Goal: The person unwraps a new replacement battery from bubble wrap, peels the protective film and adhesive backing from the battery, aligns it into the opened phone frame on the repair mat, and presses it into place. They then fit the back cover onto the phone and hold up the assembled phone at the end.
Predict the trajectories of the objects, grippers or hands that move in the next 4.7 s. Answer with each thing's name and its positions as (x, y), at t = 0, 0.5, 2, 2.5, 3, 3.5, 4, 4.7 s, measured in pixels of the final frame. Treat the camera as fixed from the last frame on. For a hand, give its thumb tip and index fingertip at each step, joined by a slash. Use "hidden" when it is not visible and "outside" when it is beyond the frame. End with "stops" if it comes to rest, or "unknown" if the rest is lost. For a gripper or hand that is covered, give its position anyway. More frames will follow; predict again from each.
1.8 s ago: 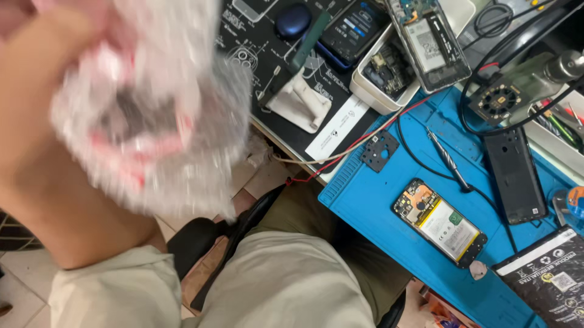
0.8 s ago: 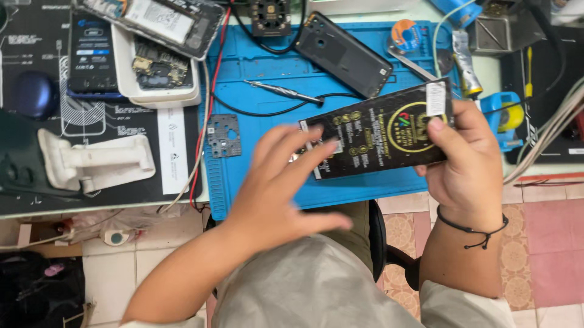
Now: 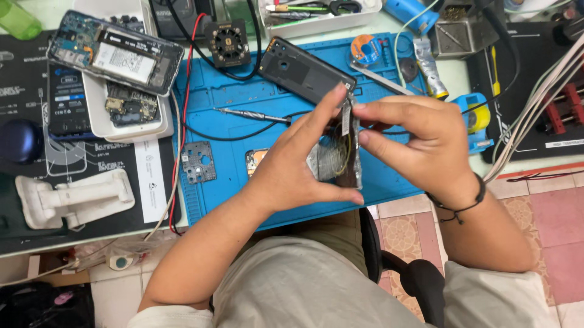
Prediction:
black printed pouch: (339, 153) (347, 161) (355, 191) (352, 171) (361, 163) (366, 146) (356, 147) (296, 120)
green-backed replacement screen with orange flex cable: hidden hidden hidden hidden (376, 152) (417, 118) (483, 101) (410, 154)
left hand: (361, 204)/(344, 88) (355, 169)/(357, 131) (319, 185)/(310, 184) (322, 185)/(323, 168) (381, 188)/(336, 123) (379, 172)/(351, 110) (369, 179)/(357, 111) (366, 162)/(373, 160)
right hand: (363, 137)/(365, 112) (381, 143)/(376, 129) (399, 170)/(371, 165) (401, 161)/(377, 153) (395, 164)/(393, 149) (443, 115)/(448, 113) outside/(580, 95) (477, 147)/(467, 156)

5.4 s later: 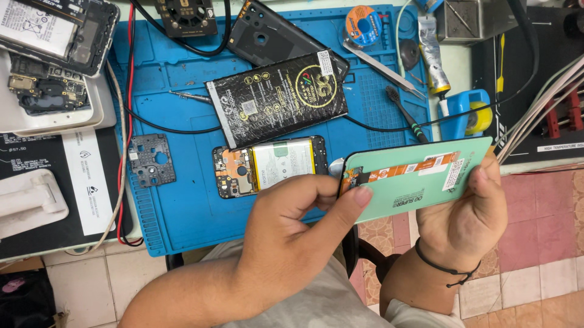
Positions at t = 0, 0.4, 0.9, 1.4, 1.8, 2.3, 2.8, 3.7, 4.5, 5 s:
green-backed replacement screen with orange flex cable: (415, 179) (417, 183) (423, 185) (410, 182) (404, 177) (412, 174) (412, 176) (411, 180) (390, 189) (396, 183)
left hand: (362, 197)/(353, 206) (357, 195)/(350, 205) (355, 197)/(353, 202) (339, 188)/(345, 187) (341, 185)/(345, 175) (313, 180)/(330, 180) (309, 179)/(326, 186) (314, 190)/(333, 194) (274, 157)/(296, 160) (280, 213)/(296, 167)
right hand: (483, 174)/(468, 171) (486, 183)/(473, 167) (500, 187)/(484, 170) (505, 188)/(484, 182) (496, 190)/(475, 169) (487, 193)/(480, 169) (487, 195)/(481, 170) (486, 198)/(477, 176) (463, 219)/(466, 196) (462, 190)/(456, 177)

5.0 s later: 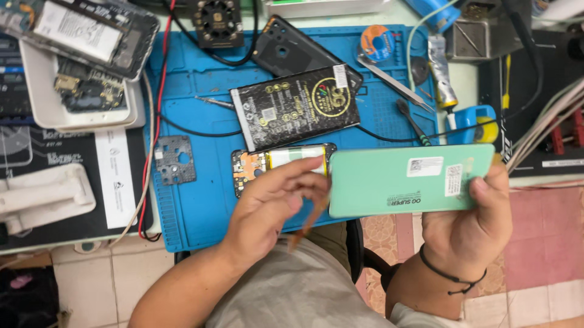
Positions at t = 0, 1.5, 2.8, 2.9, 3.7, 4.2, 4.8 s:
black printed pouch: (296, 108) (333, 37) (378, 33) stops
green-backed replacement screen with orange flex cable: (411, 180) (236, 159) (217, 170) (229, 169) (391, 210) (347, 182) (368, 175)
small metal pry pick: hidden (343, 178) (375, 121) (377, 120) (390, 113) stops
left hand: (305, 197)/(320, 158) (223, 177)/(237, 148) (219, 185)/(200, 147) (228, 184)/(215, 145) (313, 247)/(321, 207) (260, 186)/(255, 160) (276, 193)/(273, 163)
right hand: (475, 188)/(469, 176) (357, 93)/(343, 0) (375, 129)/(389, 119) (357, 164)/(383, 117) (371, 254)/(418, 152) (338, 206)/(320, 152) (291, 205)/(288, 182)

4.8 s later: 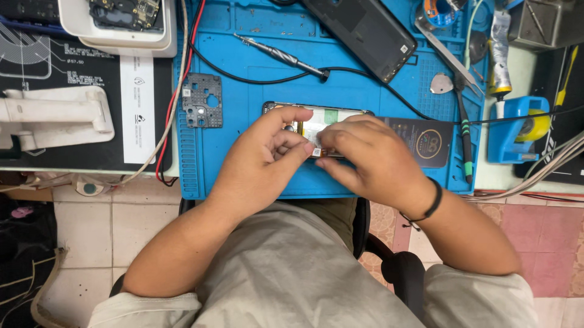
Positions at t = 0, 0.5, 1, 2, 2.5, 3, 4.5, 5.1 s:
opened phone frame with battery: (319, 126) (319, 126) (319, 126) (319, 126) (319, 126) (319, 126) (319, 126) (304, 137)
left hand: (310, 149)/(311, 117) (298, 171)/(280, 139) (311, 181)/(299, 152) (308, 184)/(295, 157) (281, 186)/(279, 173) (270, 180)/(269, 165) (285, 175)/(290, 128) (282, 173)/(280, 144)
right hand: (322, 165)/(325, 139) (320, 148)/(314, 126) (312, 153)/(304, 134) (315, 163)/(295, 147) (306, 173)/(293, 147) (285, 183)/(291, 148) (319, 182)/(327, 136) (310, 179)/(302, 171)

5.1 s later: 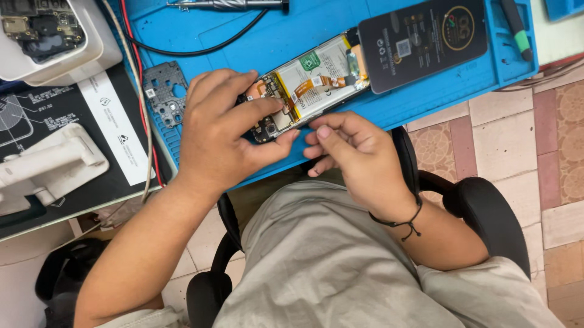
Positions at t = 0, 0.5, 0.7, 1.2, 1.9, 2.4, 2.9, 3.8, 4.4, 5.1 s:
opened phone frame with battery: (306, 87) (309, 89) (310, 89) (310, 92) (309, 93) (307, 95) (307, 96) (301, 93) (298, 105) (298, 101)
left hand: (290, 135)/(273, 103) (293, 136)/(279, 106) (295, 137)/(278, 107) (292, 139)/(278, 109) (290, 141)/(277, 113) (290, 143)/(278, 115) (289, 143)/(276, 114) (284, 140)/(268, 103) (288, 141)/(238, 65) (289, 143)/(217, 54)
right hand: (326, 131)/(316, 125) (319, 126)/(312, 132) (320, 126)/(314, 133) (320, 129)/(315, 137) (320, 131)/(316, 140) (319, 133)/(315, 142) (319, 134)/(314, 143) (411, 98)/(429, 60) (282, 93)/(269, 87) (281, 86)/(276, 85)

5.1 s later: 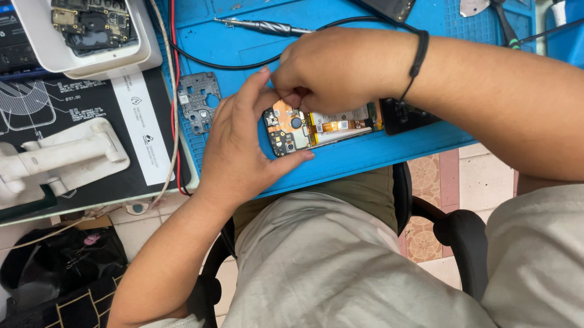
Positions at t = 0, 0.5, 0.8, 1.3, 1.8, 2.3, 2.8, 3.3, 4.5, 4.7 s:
left hand: (308, 157)/(260, 69) (308, 157)/(267, 74) (307, 159)/(270, 76) (307, 156)/(280, 88) (300, 155)/(287, 111) (299, 155)/(287, 111) (298, 154)/(292, 112) (299, 154)/(294, 111) (303, 154)/(301, 95) (301, 157)/(298, 98)
right hand: (307, 103)/(303, 102) (333, 124)/(303, 115) (329, 128)/(310, 118) (354, 157)/(347, 145) (324, 166)/(321, 174) (326, 163)/(321, 169) (326, 162)/(319, 169) (327, 160)/(319, 168) (328, 178)/(318, 165) (339, 192)/(334, 172)

